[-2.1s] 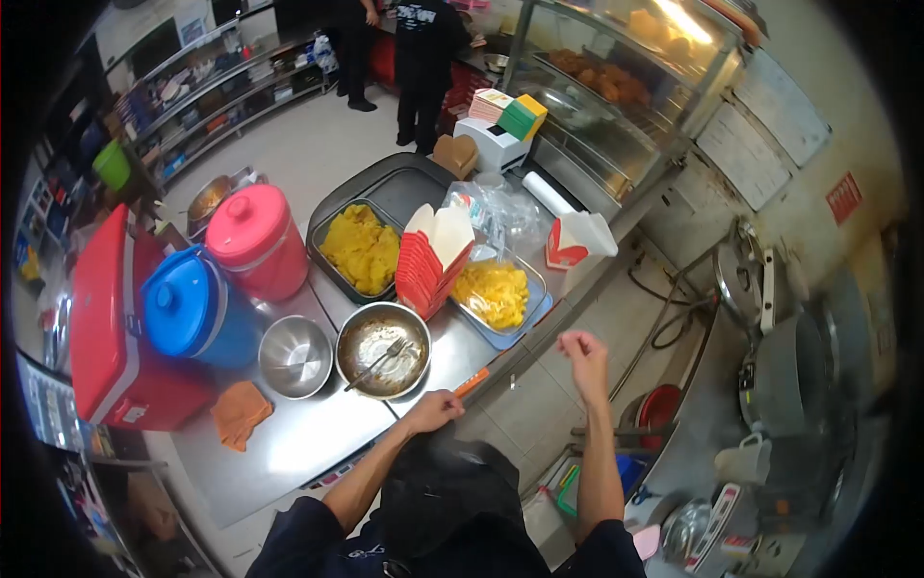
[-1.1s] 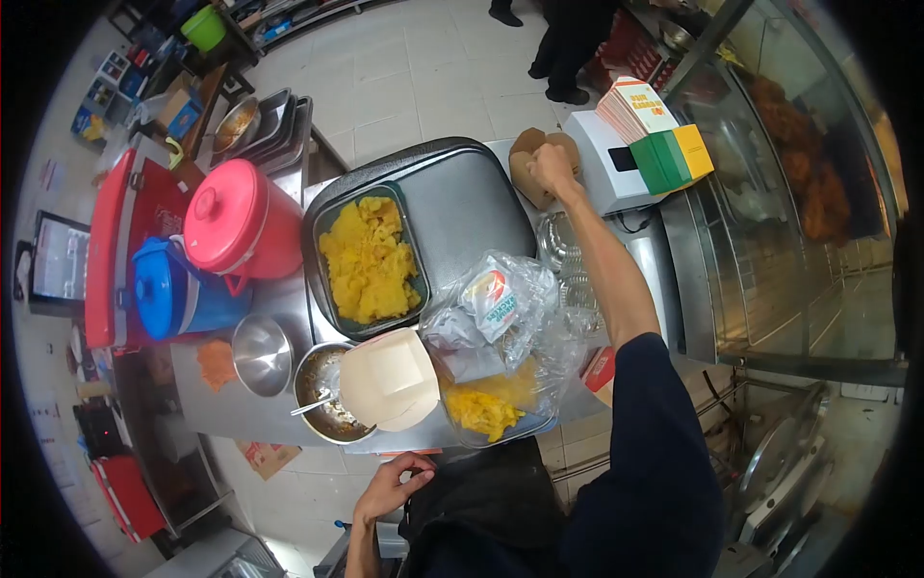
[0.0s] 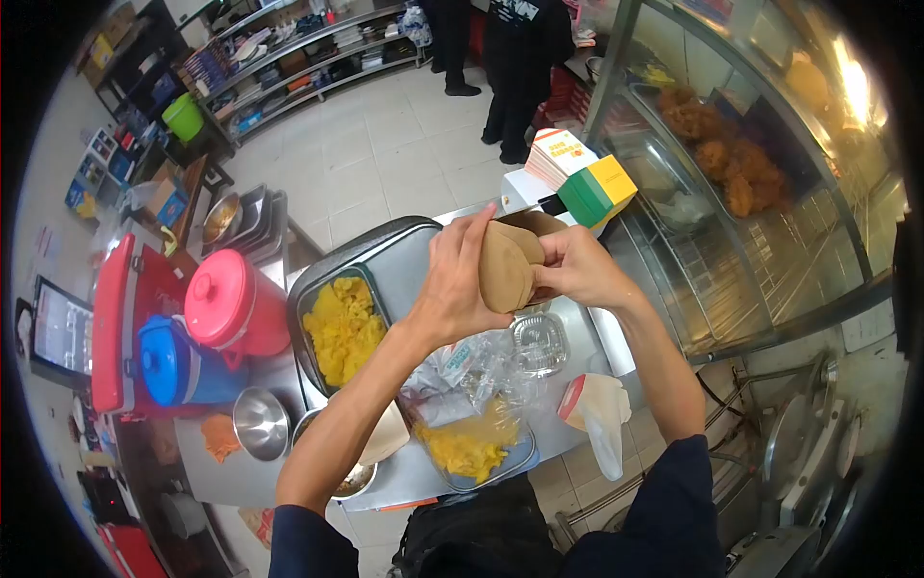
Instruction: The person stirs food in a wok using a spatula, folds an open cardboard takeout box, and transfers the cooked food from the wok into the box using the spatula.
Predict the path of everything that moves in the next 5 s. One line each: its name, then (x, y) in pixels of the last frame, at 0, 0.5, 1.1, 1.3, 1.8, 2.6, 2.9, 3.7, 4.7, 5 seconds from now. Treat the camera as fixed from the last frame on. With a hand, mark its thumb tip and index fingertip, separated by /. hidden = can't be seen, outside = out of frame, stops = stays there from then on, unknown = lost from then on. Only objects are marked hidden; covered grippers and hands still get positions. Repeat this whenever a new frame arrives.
brown cardboard takeout box: (534, 249) (648, 198) (711, 332) (701, 317) (496, 349) hidden outside hidden hidden hidden
stack of brown cardboard boxes: (505, 266) (505, 217) (496, 223) (495, 230) hidden hidden hidden hidden hidden hidden
left hand: (504, 305)/(488, 203) (499, 263)/(483, 182) (507, 254)/(462, 217) (498, 253)/(452, 218) (475, 433)/(432, 275) outside outside unknown
right hand: (529, 273)/(520, 265) (686, 225)/(680, 216) (724, 362)/(724, 363) (714, 345)/(716, 343) (588, 366)/(559, 336) outside outside unknown

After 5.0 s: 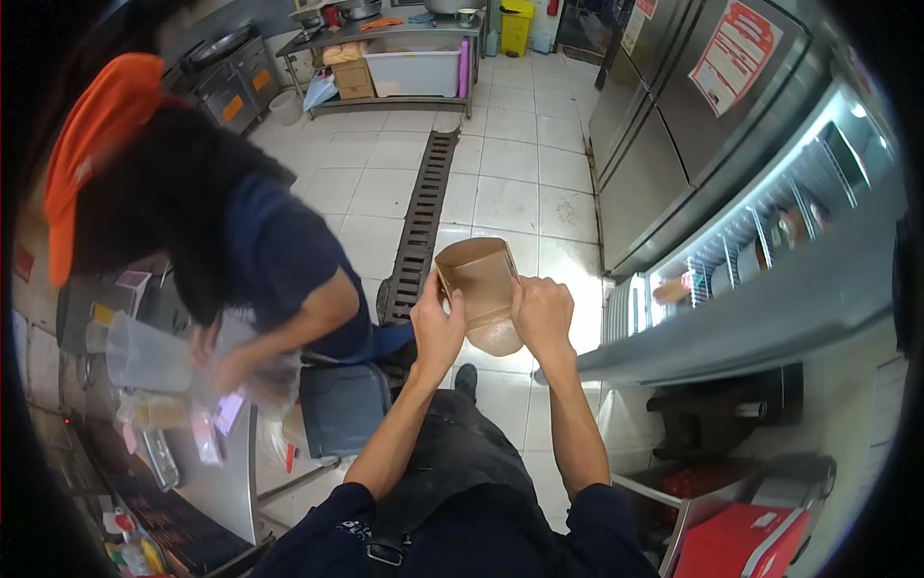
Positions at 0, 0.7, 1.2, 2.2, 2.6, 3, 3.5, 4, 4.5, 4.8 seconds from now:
brown cardboard takeout box: (481, 292) (445, 85) (369, 54) (237, 85) (216, 86) (197, 96) (162, 118) stops
left hand: (457, 284)/(448, 269) (424, 84)/(435, 90) (356, 72)/(362, 76) (228, 97)/(233, 97) (208, 90)/(213, 90) (192, 102)/(197, 103) (157, 120)/(161, 120) stops
right hand: (515, 280)/(519, 292) (446, 56)/(445, 56) (366, 38)/(359, 29) (239, 76)/(230, 80) (221, 81)/(219, 87) (198, 88)/(200, 91) (167, 83)/(167, 84) (167, 89)/(164, 88) (156, 75)/(156, 75) (159, 66)/(157, 70)

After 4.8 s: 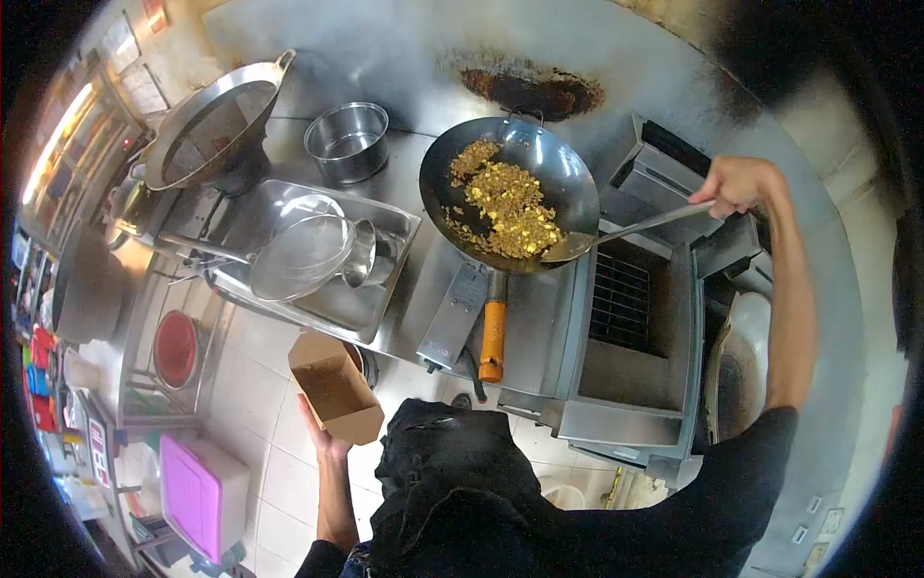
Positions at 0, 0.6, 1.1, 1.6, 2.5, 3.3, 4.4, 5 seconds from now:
brown cardboard takeout box: (335, 387) (334, 359) (349, 351) (338, 357) (325, 374) (337, 354) (336, 347) (329, 369)
long metal spatula: (624, 231) (557, 193) (604, 215) (600, 152) (595, 141) (600, 225) (553, 207) (577, 151)
fried rice with egg: (508, 202) (498, 192) (498, 191) (488, 182) (492, 206) (485, 203) (484, 185) (487, 191)
left hand: (298, 395)/(328, 377) (299, 364)/(332, 345) (314, 354)/(347, 339) (301, 365)/(334, 349) (291, 386)/(319, 364) (299, 362)/(327, 344) (296, 355)/(328, 334) (290, 383)/(318, 361)
right hand: (715, 214)/(694, 201) (632, 224)/(621, 210) (675, 202)/(666, 192) (671, 149)/(675, 151) (675, 124)/(670, 122) (697, 220)/(684, 213) (629, 259)/(616, 234) (657, 154)/(651, 152)

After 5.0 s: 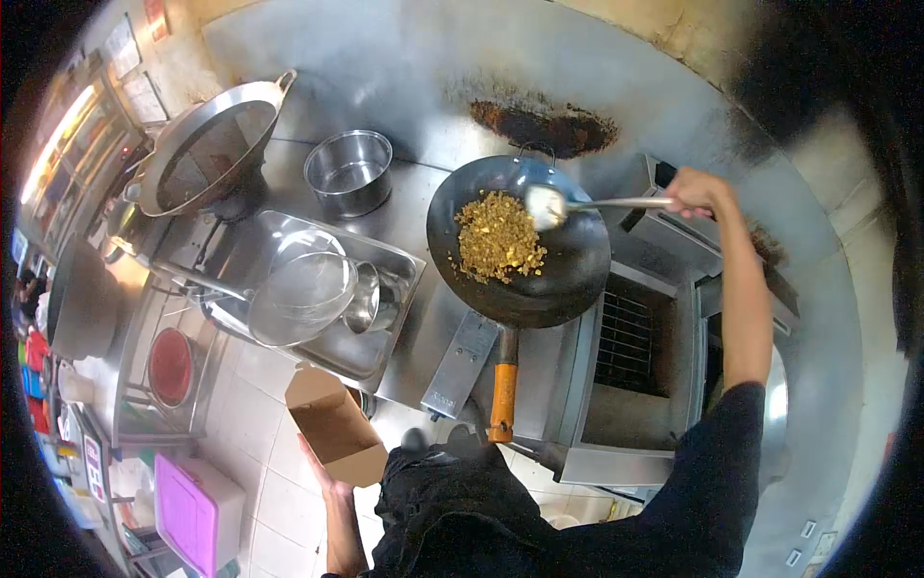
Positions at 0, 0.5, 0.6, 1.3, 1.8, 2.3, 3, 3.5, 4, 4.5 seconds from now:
brown cardboard takeout box: (335, 426) (334, 438) (335, 433) (348, 410) (344, 400) (359, 371) (486, 237) (535, 241) (520, 235) (452, 278)
long metal spatula: (595, 204) (542, 181) (558, 186) (637, 285) (561, 291) (544, 271) (620, 299) (643, 299) (660, 284) (661, 283)
fried rice with egg: (497, 237) (495, 248) (500, 258) (501, 261) (493, 239) (501, 229) (558, 227) (561, 225) (518, 238) (454, 282)
left hand: (296, 440)/(323, 418) (299, 452)/(322, 427) (298, 446)/(322, 422) (306, 420)/(334, 398) (299, 406)/(334, 384) (305, 381)/(342, 359) (463, 216)/(480, 218) (498, 220)/(541, 219) (481, 225)/(519, 214) (403, 280)/(455, 252)
right hand: (678, 210)/(671, 206) (627, 151)/(602, 143) (651, 150)/(627, 140) (717, 265)/(725, 279) (611, 330)/(607, 345) (574, 313)/(565, 322) (670, 380)/(658, 379) (715, 374)/(709, 373) (740, 386)/(749, 359) (734, 320)/(727, 308)

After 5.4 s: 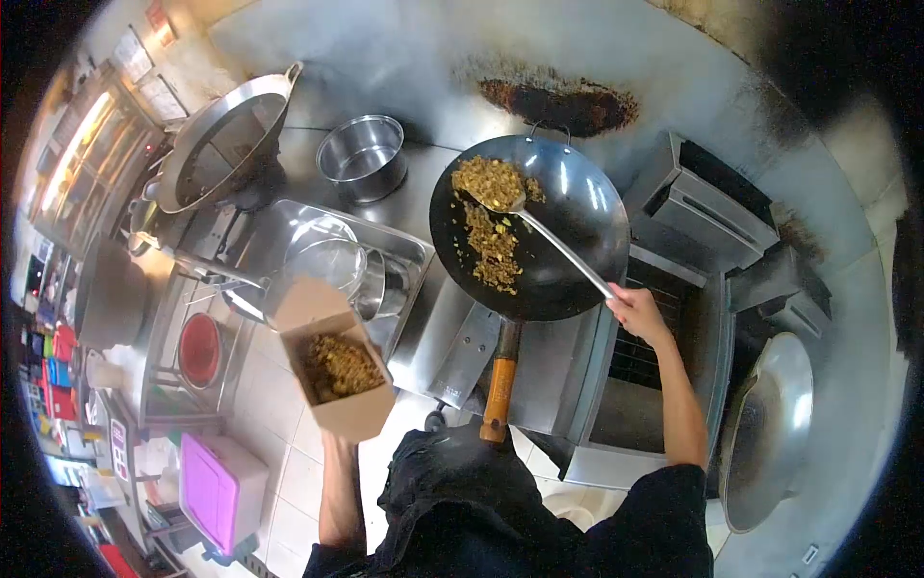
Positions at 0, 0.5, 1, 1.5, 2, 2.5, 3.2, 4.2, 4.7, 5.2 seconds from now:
brown cardboard takeout box: (335, 361) (488, 245) (548, 245) (540, 245) (523, 233) hidden hidden hidden hidden hidden
long metal spatula: (552, 240) (678, 253) (686, 292) (689, 280) (689, 265) (670, 265) (535, 165) (567, 274) (577, 240) (579, 286)
fried rice with egg: (344, 367) (486, 251) (569, 233) (543, 241) (529, 235) hidden hidden hidden hidden hidden
left hand: (295, 374)/(326, 344) (436, 236)/(487, 228) (494, 225)/(553, 222) (504, 237)/(546, 230) (483, 223)/(523, 213) unknown
right hand: (609, 302)/(606, 285) (751, 356)/(749, 331) (783, 377)/(784, 343) (800, 381)/(804, 343) (795, 379)/(802, 341) (751, 299)/(747, 288) (609, 122)/(598, 112) (660, 281)/(671, 310) (659, 258)/(673, 281) (658, 290)/(675, 310)

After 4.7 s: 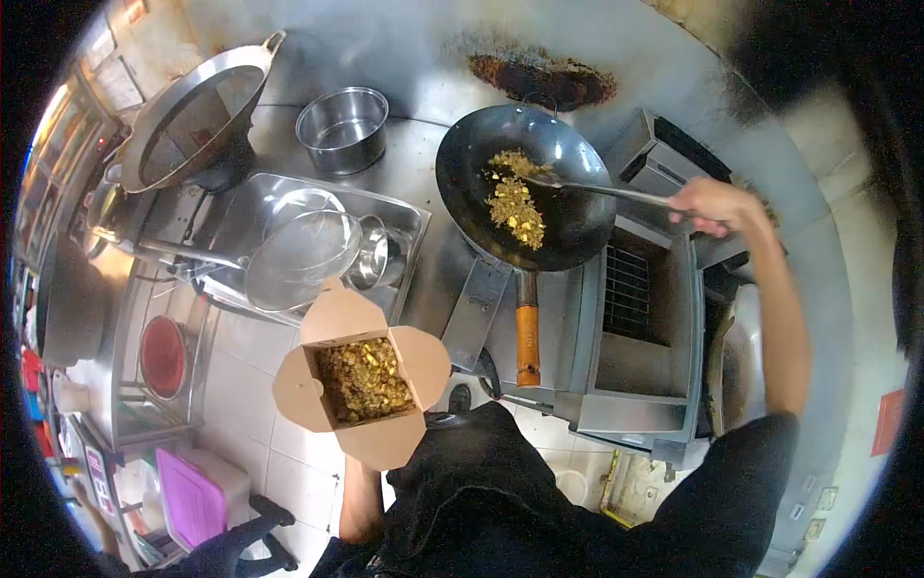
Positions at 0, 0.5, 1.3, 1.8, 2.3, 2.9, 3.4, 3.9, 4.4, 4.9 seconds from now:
brown cardboard takeout box: hidden hidden hidden (409, 267) (525, 203) (544, 209) (440, 269) (385, 386) (401, 372) (418, 357)
long metal spatula: (599, 189) (607, 227) (550, 199) (591, 212) (667, 246) (692, 236) (673, 220) (610, 118) (578, 124) (616, 121)
fried rice with egg: hidden hidden hidden (414, 272) (548, 197) (546, 211) (442, 269) (388, 387) (403, 372) (419, 357)
right hand: (670, 203)/(681, 222) (676, 226)/(687, 242) (583, 256)/(588, 263) (638, 283)/(638, 285) (746, 338)/(748, 320) (773, 342)/(782, 319) (739, 253)/(743, 252) (674, 131)/(673, 120) (637, 114)/(637, 104) (681, 111)/(682, 102)

